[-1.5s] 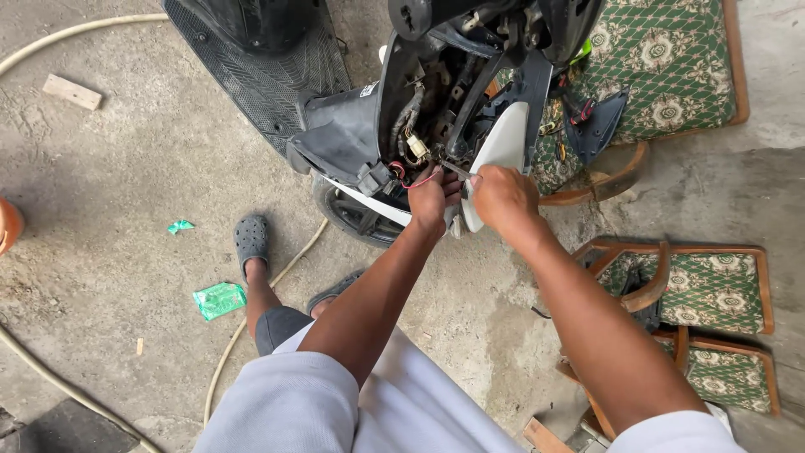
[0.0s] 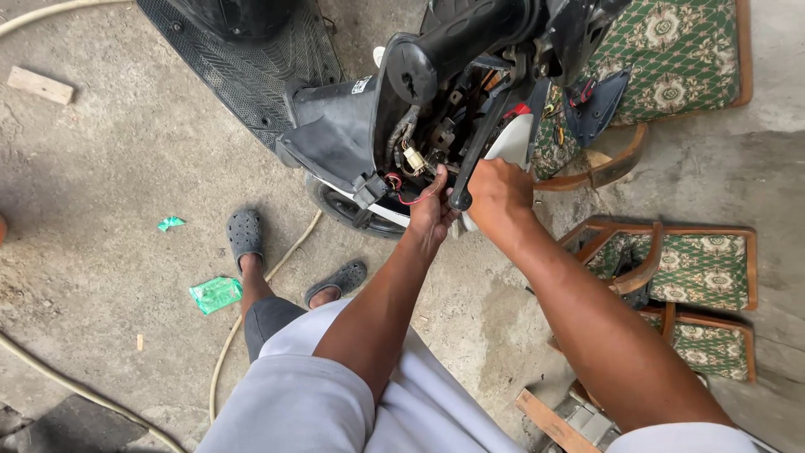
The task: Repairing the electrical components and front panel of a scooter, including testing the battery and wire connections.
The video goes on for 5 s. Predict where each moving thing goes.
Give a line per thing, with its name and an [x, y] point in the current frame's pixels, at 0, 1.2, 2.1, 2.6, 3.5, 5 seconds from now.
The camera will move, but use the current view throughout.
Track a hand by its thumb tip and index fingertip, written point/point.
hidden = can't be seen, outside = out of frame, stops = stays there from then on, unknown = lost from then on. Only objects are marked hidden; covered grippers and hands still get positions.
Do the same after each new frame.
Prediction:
metal wrench: hidden [454, 181] [455, 183] [465, 183] [496, 199] [479, 196]
left hand: [442, 165]/[450, 187] [446, 182]/[460, 189] [445, 185]/[434, 162] [448, 176]/[447, 160] [463, 162]/[443, 163] [446, 196]/[439, 170]
right hand: [473, 187]/[480, 186] [477, 199]/[482, 208] [468, 196]/[476, 209] [476, 195]/[480, 205] [503, 225]/[497, 230] [495, 214]/[495, 217]

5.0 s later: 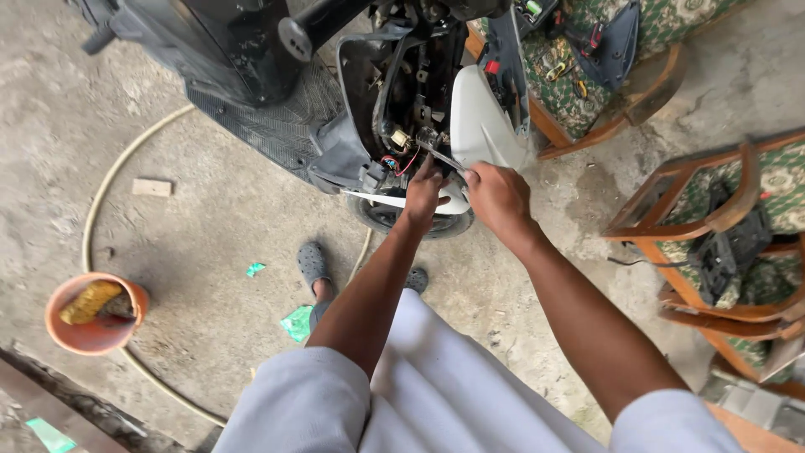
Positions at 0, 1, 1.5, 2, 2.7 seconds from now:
metal wrench: [449, 161] [439, 146] [443, 156] [446, 160] [441, 166]
left hand: [439, 175]/[429, 154] [446, 167]/[442, 144] [448, 167]/[434, 148] [447, 180]/[434, 157] [441, 192]/[431, 165]
right hand: [468, 173]/[473, 176] [456, 147]/[458, 148] [457, 162]/[461, 165] [451, 162]/[462, 178] [455, 171]/[459, 179]

